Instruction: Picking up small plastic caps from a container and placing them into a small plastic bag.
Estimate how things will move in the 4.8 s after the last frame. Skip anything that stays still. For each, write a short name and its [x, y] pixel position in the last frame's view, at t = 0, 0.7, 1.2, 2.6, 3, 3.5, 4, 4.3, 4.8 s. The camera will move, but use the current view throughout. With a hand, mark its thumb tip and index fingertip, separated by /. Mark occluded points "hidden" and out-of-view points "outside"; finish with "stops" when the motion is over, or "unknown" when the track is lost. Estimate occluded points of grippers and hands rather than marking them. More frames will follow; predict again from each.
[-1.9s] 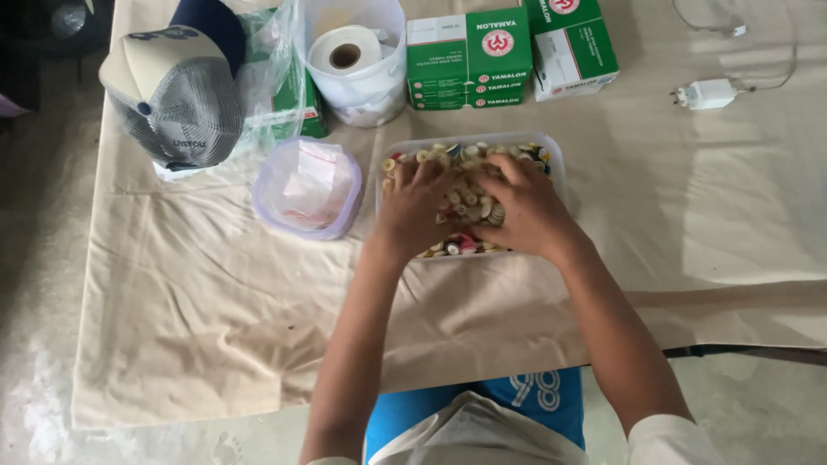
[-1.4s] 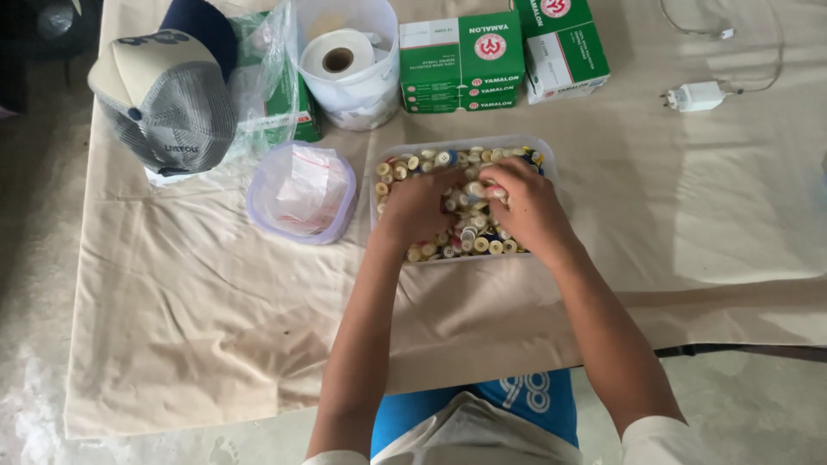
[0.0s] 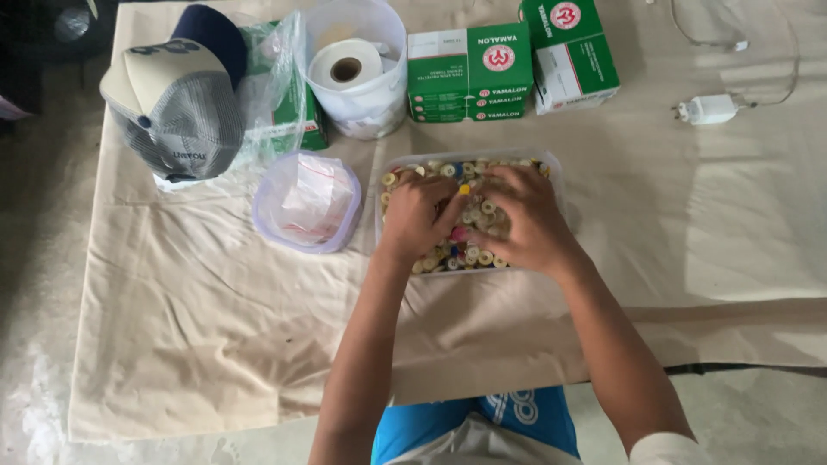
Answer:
left hand: [467, 189]/[446, 211] [445, 192]/[429, 210] [436, 210]/[409, 201] [464, 188]/[457, 177] [437, 215]/[417, 220] [455, 189]/[433, 197] [461, 186]/[450, 173] [455, 187]/[453, 169] [438, 210]/[440, 201]
right hand: [464, 231]/[475, 196] [471, 205]/[461, 183] [518, 192]/[511, 169] [494, 186]/[481, 168] [518, 199]/[515, 189] [456, 198]/[490, 166] [475, 220]/[473, 176] [482, 214]/[480, 172] [516, 189]/[493, 178]

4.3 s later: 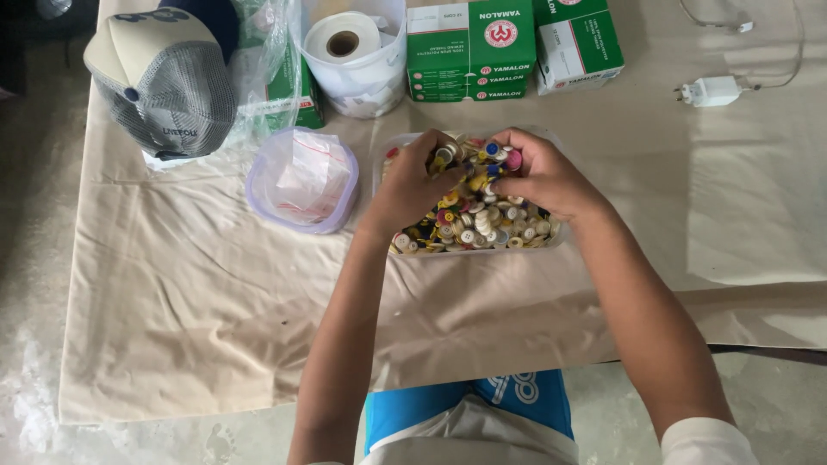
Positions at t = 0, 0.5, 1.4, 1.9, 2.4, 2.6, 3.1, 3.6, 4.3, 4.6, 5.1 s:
bunch of small multicolored plastic caps and buttons: [472, 183] [471, 192] [470, 188] [471, 187] [483, 191] [491, 192] [479, 194] [472, 194] stops
left hand: [457, 169]/[455, 150] [438, 193]/[441, 184] [472, 178]/[454, 174] [458, 185]/[456, 156] [487, 186]/[488, 169] [497, 199]/[503, 195] [474, 213]/[467, 175] [442, 218]/[441, 175] [438, 228]/[452, 160] [446, 236]/[447, 158] [446, 224]/[452, 162]
right hand: [484, 197]/[483, 153] [520, 171]/[497, 160] [466, 202]/[483, 163] [474, 205]/[477, 153] [502, 182]/[495, 164] [517, 180]/[499, 174] [489, 231]/[483, 179] [502, 195]/[483, 169] [499, 201]/[480, 162] [501, 224]/[483, 156] [498, 210]/[473, 158]

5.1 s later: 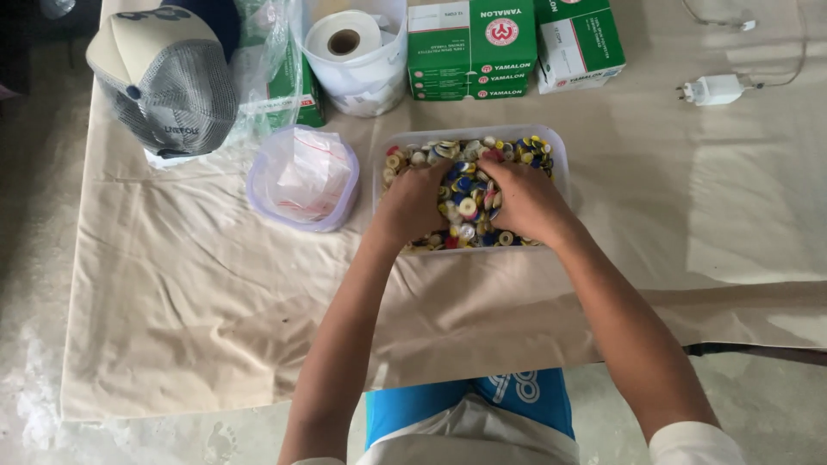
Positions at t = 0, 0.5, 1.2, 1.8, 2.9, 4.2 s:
bunch of small multicolored plastic caps and buttons: [469, 194] [472, 189] [466, 190] [451, 191] [475, 184] [445, 196]
left hand: [446, 222]/[453, 160] [449, 198]/[463, 158] [433, 187]/[451, 162] [440, 250]/[429, 170] [467, 171]/[479, 137] [408, 194]/[424, 158]
right hand: [498, 208]/[473, 156] [503, 184]/[488, 155] [496, 179]/[487, 164] [452, 231]/[449, 176] [491, 158]/[482, 135] [441, 217]/[433, 178]

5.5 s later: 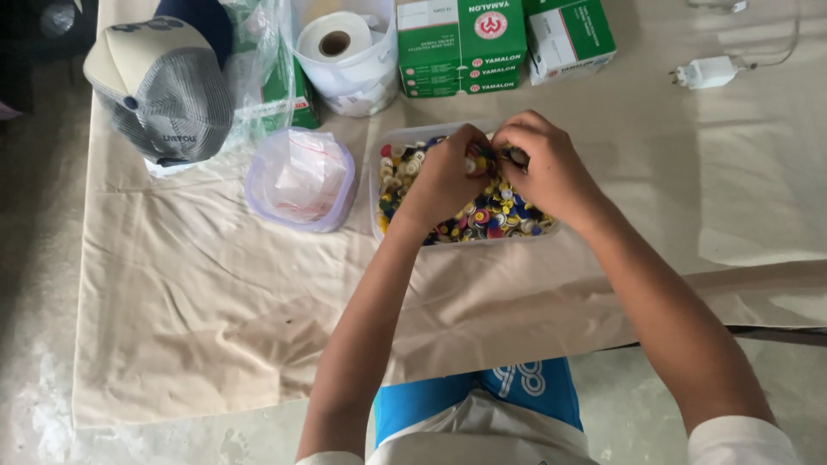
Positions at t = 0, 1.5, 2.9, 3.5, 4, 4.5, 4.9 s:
bunch of small multicolored plastic caps and buttons: [481, 183] [470, 180] [470, 186] [460, 182] [483, 184] [463, 185] [464, 184]
left hand: [488, 179]/[488, 148] [458, 137]/[444, 136] [453, 143]/[455, 157] [531, 163]/[524, 164] [479, 166]/[468, 150] [436, 164]/[417, 166] [430, 141]/[417, 147]
right hand: [503, 160]/[494, 146] [483, 173]/[480, 147] [520, 151]/[511, 143] [543, 137]/[530, 132] [529, 160]/[516, 139] [462, 178]/[486, 154] [494, 171]/[484, 152]

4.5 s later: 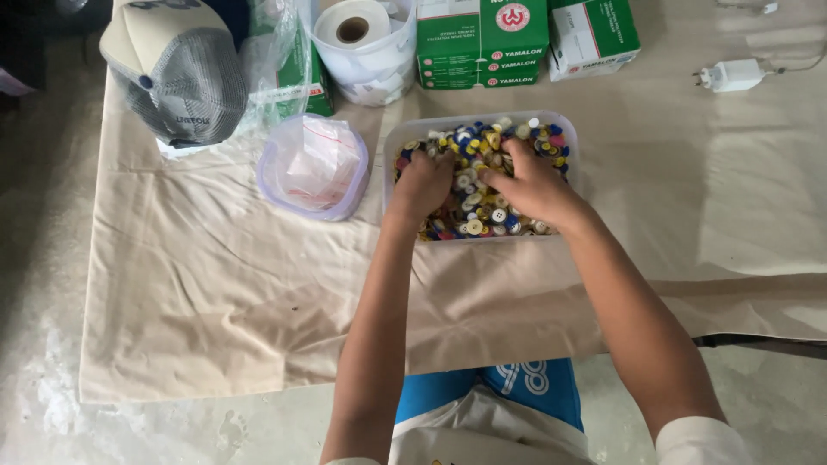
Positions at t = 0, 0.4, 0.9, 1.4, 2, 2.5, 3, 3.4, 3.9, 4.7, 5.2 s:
left hand: [447, 157]/[427, 158] [443, 132]/[429, 138] [520, 155]/[499, 151] [446, 151]/[435, 134] [454, 149]/[436, 160] [446, 130]/[429, 131] [520, 143]/[530, 140] [467, 228]/[455, 171] [429, 182]/[441, 151] [453, 159]/[429, 156] [454, 167]/[450, 155]
right hand: [475, 172]/[500, 148] [508, 166]/[498, 146] [543, 137]/[533, 122] [532, 153]/[517, 140] [524, 171]/[512, 159] [488, 172]/[473, 162] [556, 153]/[538, 137] [512, 221]/[490, 166] [485, 173]/[474, 161] [468, 175]/[493, 153] [477, 167]/[467, 141]

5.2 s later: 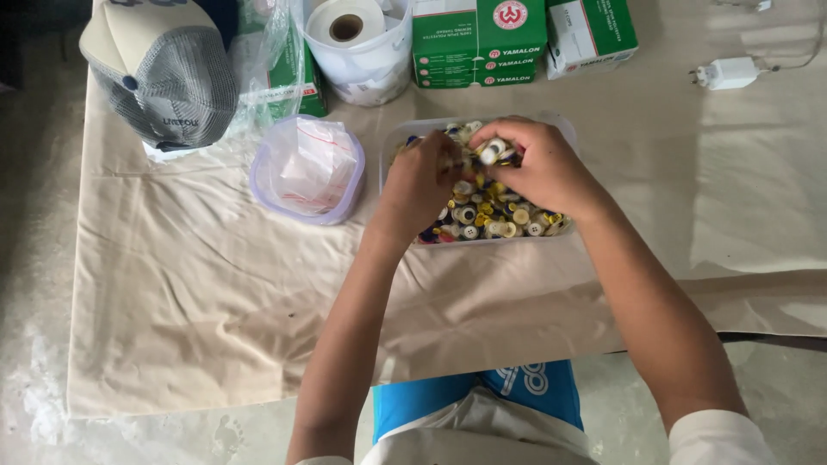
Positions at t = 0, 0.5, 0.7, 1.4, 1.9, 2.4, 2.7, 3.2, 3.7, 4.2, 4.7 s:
bunch of small multicolored plastic caps and buttons: [476, 174] [478, 179] [473, 179] [476, 178] [476, 180] [503, 169] [473, 173] [484, 178] [482, 179] [479, 172] [465, 179]
left hand: [456, 167]/[452, 154] [472, 183]/[432, 149] [473, 178]/[432, 153] [429, 180]/[422, 146] [429, 182]/[423, 147] [505, 182]/[478, 136] [448, 173]/[454, 128] [451, 169]/[431, 168] [468, 155]/[430, 153] [444, 155]/[437, 135] [435, 193]/[443, 142]
right hand: [481, 167]/[471, 141] [525, 153]/[520, 131] [488, 162]/[499, 139] [522, 148]/[528, 140] [490, 134]/[494, 146] [504, 124]/[501, 119] [477, 155]/[465, 133] [530, 143]/[519, 139] [490, 148]/[508, 142] [488, 161]/[485, 121] [472, 170]/[445, 148]

